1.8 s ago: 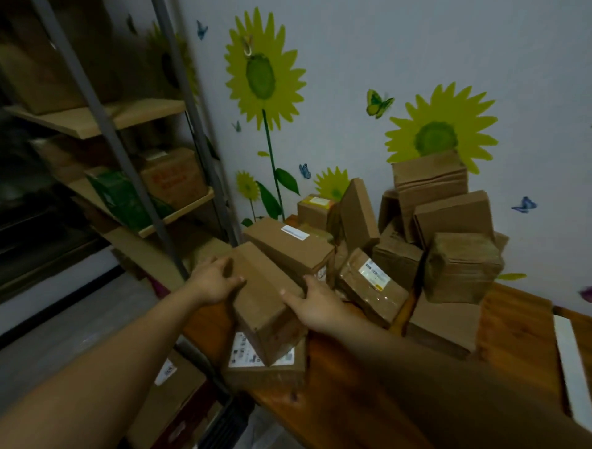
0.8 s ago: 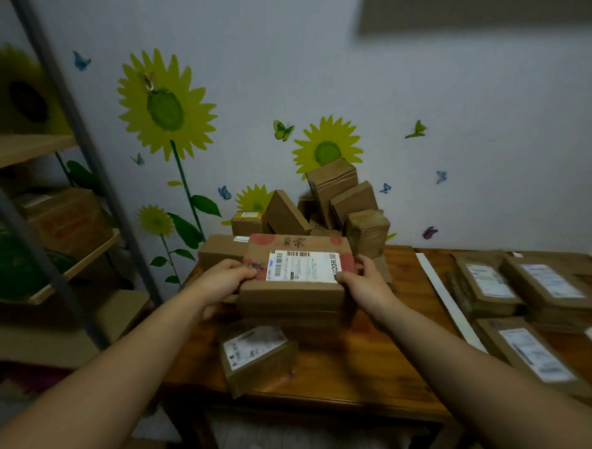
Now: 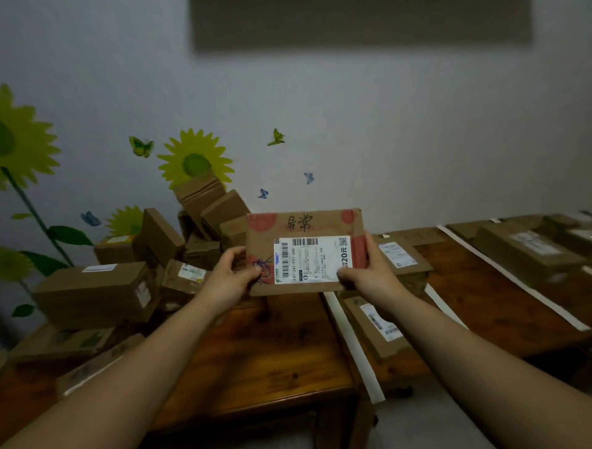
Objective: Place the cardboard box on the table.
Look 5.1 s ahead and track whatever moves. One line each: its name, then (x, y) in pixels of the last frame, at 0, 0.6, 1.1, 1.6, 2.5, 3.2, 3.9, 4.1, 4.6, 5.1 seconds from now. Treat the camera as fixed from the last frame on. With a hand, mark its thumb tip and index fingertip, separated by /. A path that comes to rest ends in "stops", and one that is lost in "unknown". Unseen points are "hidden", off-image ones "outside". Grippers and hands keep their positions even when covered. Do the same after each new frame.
cardboard box with red corner marks: (306, 252) (449, 294) outside outside outside outside outside stops
left hand: (260, 268)/(251, 250) (403, 291)/(399, 272) outside outside outside outside outside outside (546, 287)/(500, 275) (372, 288)/(325, 282)
right hand: (339, 275)/(351, 230) (489, 319)/(513, 295) outside outside outside outside outside outside (557, 252)/(514, 238) (391, 247)/(363, 237)

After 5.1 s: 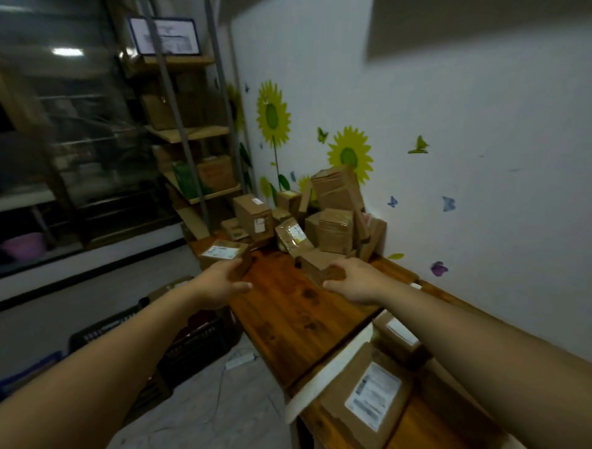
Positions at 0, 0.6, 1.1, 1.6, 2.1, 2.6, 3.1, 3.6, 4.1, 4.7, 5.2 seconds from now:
long cardboard box with printed barcode and sticker: (253, 216) (253, 216) (249, 212) (256, 217) (244, 188) (257, 181) (317, 251) (485, 427) hidden hidden hidden
left hand: (253, 282)/(242, 256) (195, 210)/(193, 196) (229, 197)/(231, 190) (240, 194)/(241, 194) (216, 182)/(224, 174) (225, 180)/(232, 164) (282, 232)/(292, 210) (412, 331)/(451, 308) unknown
right hand: (322, 281)/(327, 261) (245, 214)/(258, 203) (248, 194)/(270, 189) (243, 220)/(266, 214) (232, 187)/(253, 184) (256, 193)/(272, 178) (304, 285)/(349, 272) outside unknown

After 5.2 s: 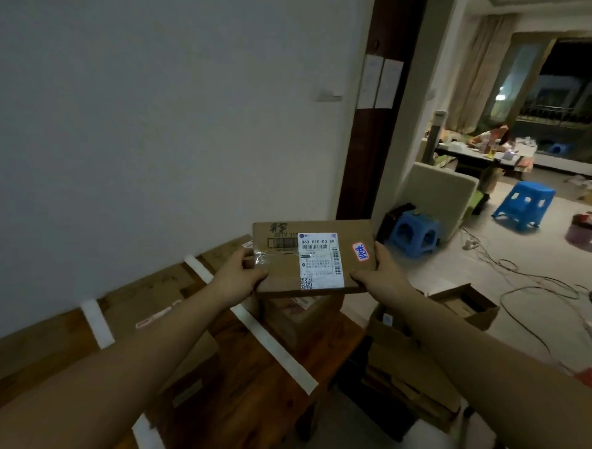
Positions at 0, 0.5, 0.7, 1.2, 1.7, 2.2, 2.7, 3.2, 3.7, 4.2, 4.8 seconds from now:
long cardboard box with printed barcode and sticker: (314, 256) (342, 288) (362, 305) (362, 334) (349, 326) stops
left hand: (267, 268)/(259, 247) (322, 309)/(298, 299) (347, 328)/(320, 321) (367, 364)/(329, 350) (356, 345)/(315, 337) (267, 388)/(218, 377) unknown
right hand: (350, 270)/(366, 243) (371, 275)/(365, 260) (391, 285)/(382, 268) (386, 318)/(373, 301) (365, 309)/(356, 293) (299, 307)/(284, 292) outside unknown

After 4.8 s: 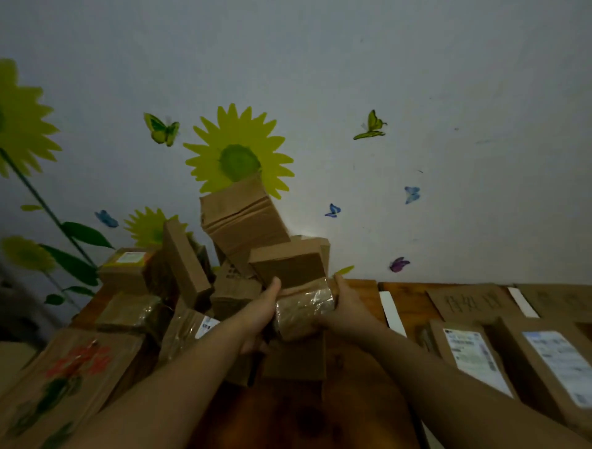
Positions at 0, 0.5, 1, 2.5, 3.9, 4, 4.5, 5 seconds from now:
small tape-wrapped cardboard box: (303, 309) (285, 341) (282, 372) outside outside outside outside outside
left hand: (278, 278)/(293, 300) (265, 362)/(256, 331) (250, 430)/(229, 350) outside outside outside outside outside
right hand: (308, 316)/(318, 284) (290, 362)/(315, 328) (292, 405)/(313, 376) outside outside outside outside outside

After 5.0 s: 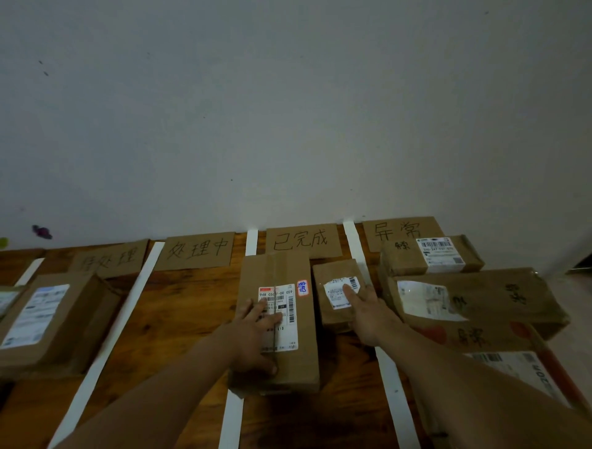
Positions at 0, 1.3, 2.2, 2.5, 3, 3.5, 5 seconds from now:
small tape-wrapped cardboard box: (340, 293) hidden hidden hidden hidden hidden (151, 398)
large cardboard box with red-and-white label: (276, 321) hidden hidden hidden hidden (279, 305) (279, 305)
left hand: (277, 367)/(280, 308) outside outside outside outside outside outside
right hand: (352, 325)/(346, 280) outside outside outside outside outside outside

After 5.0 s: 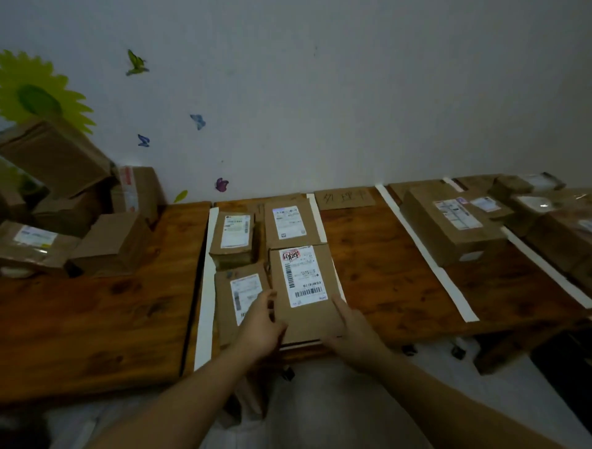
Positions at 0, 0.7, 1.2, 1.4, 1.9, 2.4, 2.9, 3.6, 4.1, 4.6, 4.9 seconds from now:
flat cardboard box with red-stamped label: (306, 293) (305, 309) (306, 303) stops
small cardboard box with blue-marked label: (111, 243) (111, 243) (111, 243) (111, 243) (111, 243) (102, 231) (73, 229) outside (90, 221) (333, 290) (370, 270)
left hand: (286, 321)/(279, 290) (294, 348)/(290, 318) (179, 312)/(166, 288) (86, 300)/(72, 279) (12, 273)/(3, 254) (86, 245)/(86, 240) (30, 209)/(67, 230) outside (66, 248)/(71, 251) (312, 303)/(307, 259) (352, 290)/(349, 248)
right hand: (322, 331)/(334, 288) (324, 345)/(324, 322) (238, 297)/(247, 278) (161, 283)/(185, 266) (73, 261)/(97, 248) (105, 239)/(126, 232) (77, 224)/(106, 217) outside/(38, 230) (115, 260)/(129, 230) (315, 348)/(356, 283) (368, 317)/(394, 270)

